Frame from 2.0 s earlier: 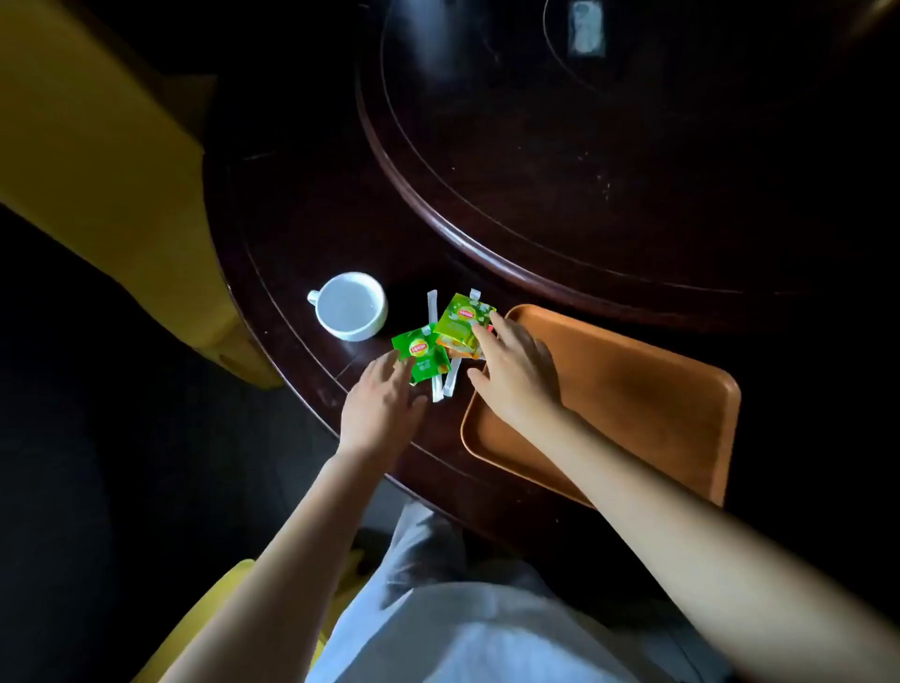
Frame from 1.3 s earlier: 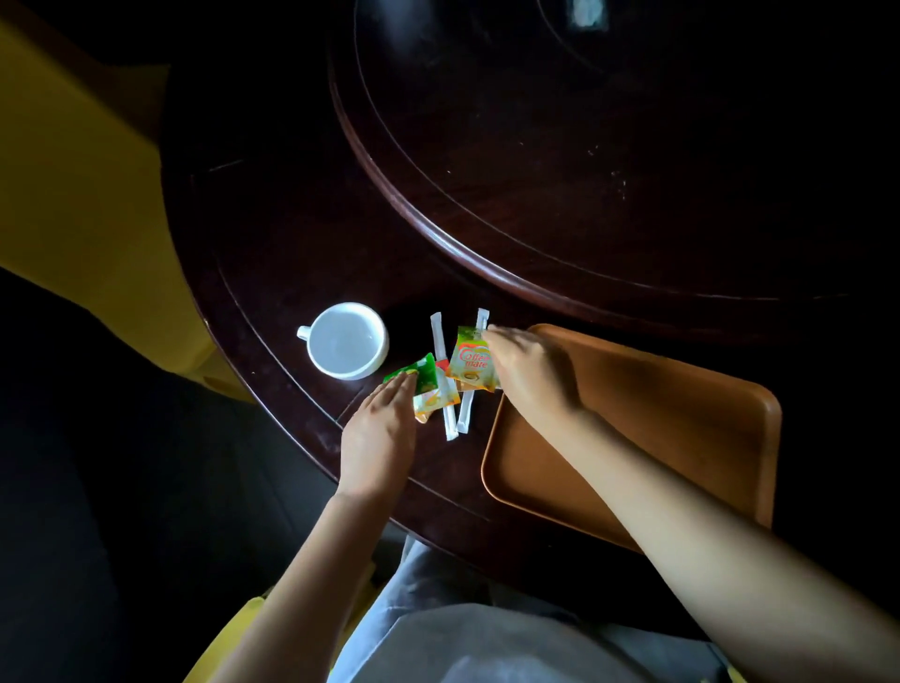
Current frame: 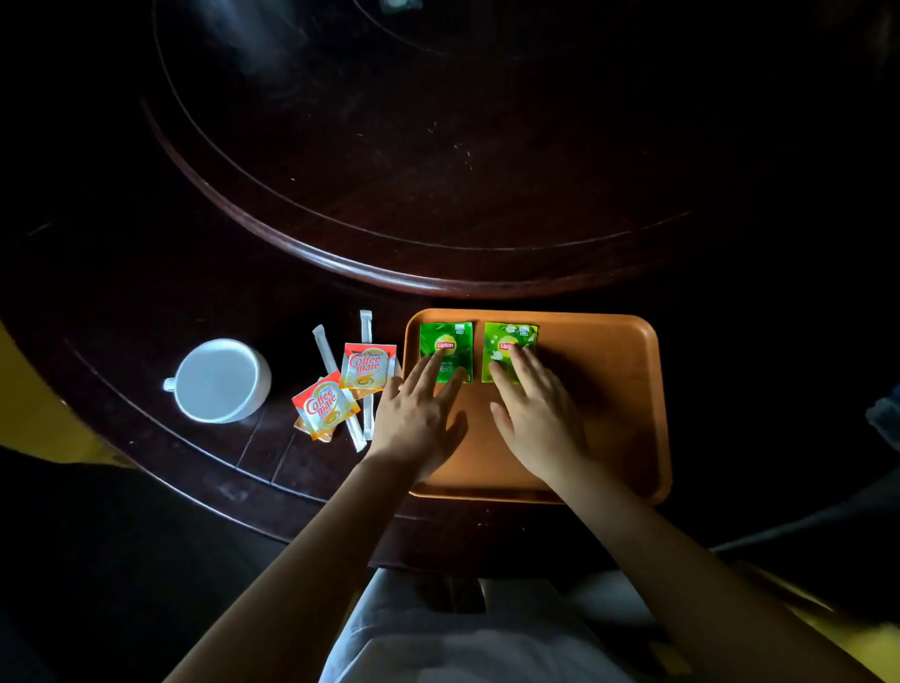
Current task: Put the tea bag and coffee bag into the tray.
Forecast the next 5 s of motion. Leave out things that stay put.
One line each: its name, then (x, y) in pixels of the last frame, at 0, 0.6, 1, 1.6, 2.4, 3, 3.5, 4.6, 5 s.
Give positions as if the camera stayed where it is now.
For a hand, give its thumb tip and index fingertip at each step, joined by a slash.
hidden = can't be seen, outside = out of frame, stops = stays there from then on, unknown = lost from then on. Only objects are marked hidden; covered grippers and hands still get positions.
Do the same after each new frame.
red and white Coffee-mate packet: (325, 404) (325, 404) (325, 404) (319, 398) (453, 415) (449, 418) (450, 407) stops
red and white Coffee-mate packet: (368, 366) (368, 366) (368, 366) (364, 362) (514, 415) stops
small brown and white packet: (309, 430) (309, 430) (309, 430) (309, 430) (309, 430) (309, 430) (309, 430) (313, 405) (308, 405)
small brown and white packet: hidden hidden hidden (370, 378) (370, 378) (370, 378) (370, 378) (365, 376) (354, 366)
left hand: (465, 410)/(460, 363) (466, 411)/(456, 356) (345, 437)/(331, 397) (324, 416)/(326, 398) (443, 443)/(457, 417) (458, 472)/(458, 423) (462, 458)/(462, 408) (316, 442)/(318, 415) (310, 428)/(313, 419)
right hand: (493, 397)/(495, 356) (492, 392)/(496, 352) (415, 399)/(407, 359) (385, 385)/(370, 371) (533, 446)/(524, 427) (511, 471)/(508, 426) (512, 464)/(506, 424) (403, 390)/(391, 384) (383, 378)/(378, 376)

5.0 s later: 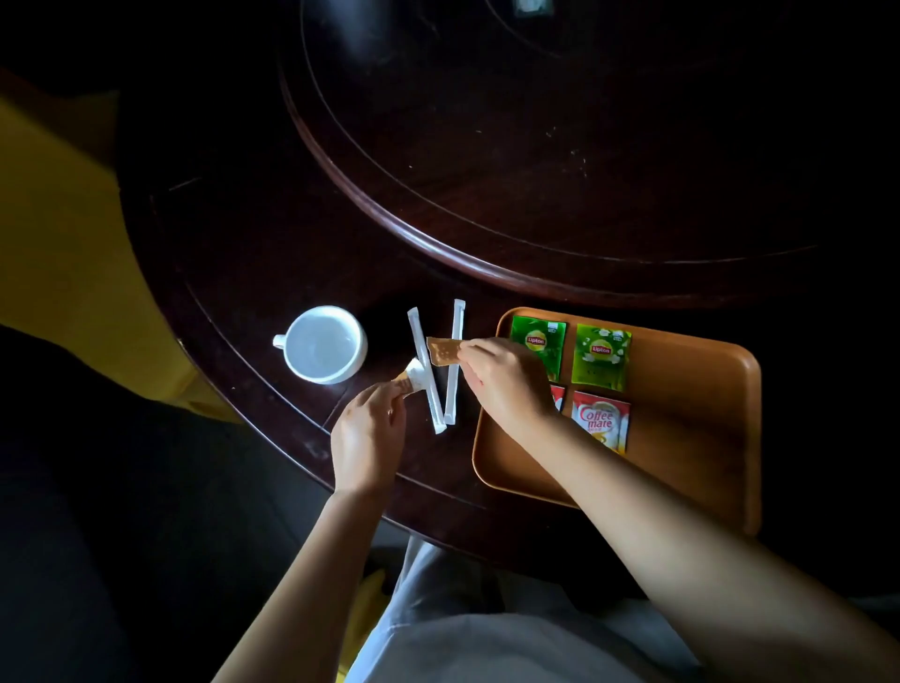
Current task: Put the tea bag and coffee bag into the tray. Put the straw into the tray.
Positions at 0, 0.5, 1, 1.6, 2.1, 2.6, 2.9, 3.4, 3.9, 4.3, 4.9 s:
small brown and white packet: (409, 379) (519, 464) stops
small brown and white packet: (447, 351) (586, 473) (583, 476) (586, 476) hidden hidden hidden (576, 481) stops
white paper-wrapped straw: (426, 370) (426, 370) (426, 370) (426, 370) (426, 370) (417, 367) (422, 371) (436, 373) (640, 437) (661, 435) (652, 433)
white paper-wrapped straw: (454, 363) (454, 363) (454, 363) (454, 363) (454, 363) (454, 362) (455, 362) (496, 368) (698, 444) stops
left hand: (399, 402)/(403, 394) (514, 485)/(514, 480) (528, 531)/(527, 481) (507, 515)/(505, 467) (431, 379)/(412, 364) (423, 385)/(407, 372) (410, 389)/(415, 391) (437, 378)/(438, 384) (638, 448)/(639, 454) (649, 447)/(654, 463) (662, 504)/(665, 413)
right hand: (473, 366)/(469, 363) (612, 487)/(605, 497) (582, 538)/(580, 495) (574, 517)/(575, 482) (453, 362)/(449, 340) (462, 360)/(462, 359) (446, 361)/(465, 346) (503, 367)/(500, 376) (703, 445)/(702, 450) (725, 445)/(728, 450) (690, 494)/(700, 431)

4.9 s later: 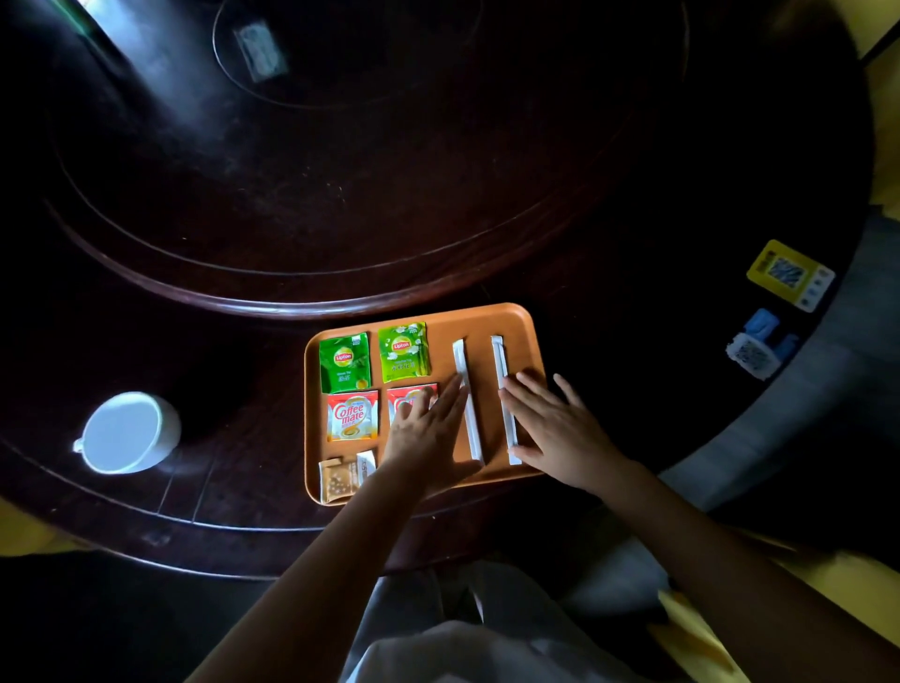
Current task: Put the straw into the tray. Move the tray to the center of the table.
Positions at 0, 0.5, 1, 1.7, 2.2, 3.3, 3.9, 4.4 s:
white paper-wrapped straw: (468, 401) (465, 399) (387, 196) stops
white paper-wrapped straw: (506, 400) (506, 397) (424, 189) stops
orange-brown rectangular tray: (426, 403) (426, 403) (426, 403) (428, 403) (420, 409) (351, 213) (364, 193) (365, 200)
left hand: (484, 461)/(465, 381) (481, 459)/(470, 385) (441, 433)/(428, 379) (311, 431)/(311, 428) (289, 450)/(292, 427) (216, 253)/(222, 227) (250, 227)/(256, 211) (254, 234)/(256, 219)
right hand: (507, 443)/(499, 386) (509, 440)/(500, 382) (520, 424)/(521, 383) (545, 391)/(546, 382) (537, 394)/(538, 389) (478, 205)/(475, 195) (471, 183)/(471, 178) (473, 183)/(473, 176)

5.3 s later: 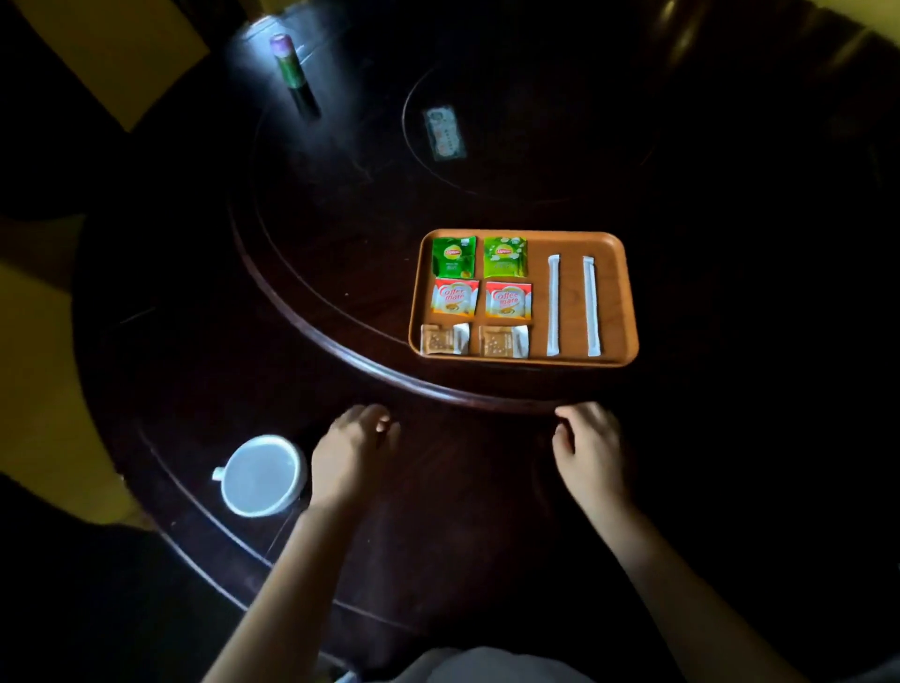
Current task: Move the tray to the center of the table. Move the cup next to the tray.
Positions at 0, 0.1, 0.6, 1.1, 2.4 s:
white cup with handle: (263, 475) (263, 475) (263, 475) (270, 476) (361, 281)
left hand: (394, 431)/(387, 429) (390, 469)/(380, 464) (254, 480)/(234, 455) (217, 485)/(227, 492) (324, 278)/(323, 282)
right hand: (561, 434)/(559, 419) (537, 475)/(535, 454) (467, 504)/(461, 450) (448, 478)/(450, 435) (449, 482)/(445, 430)

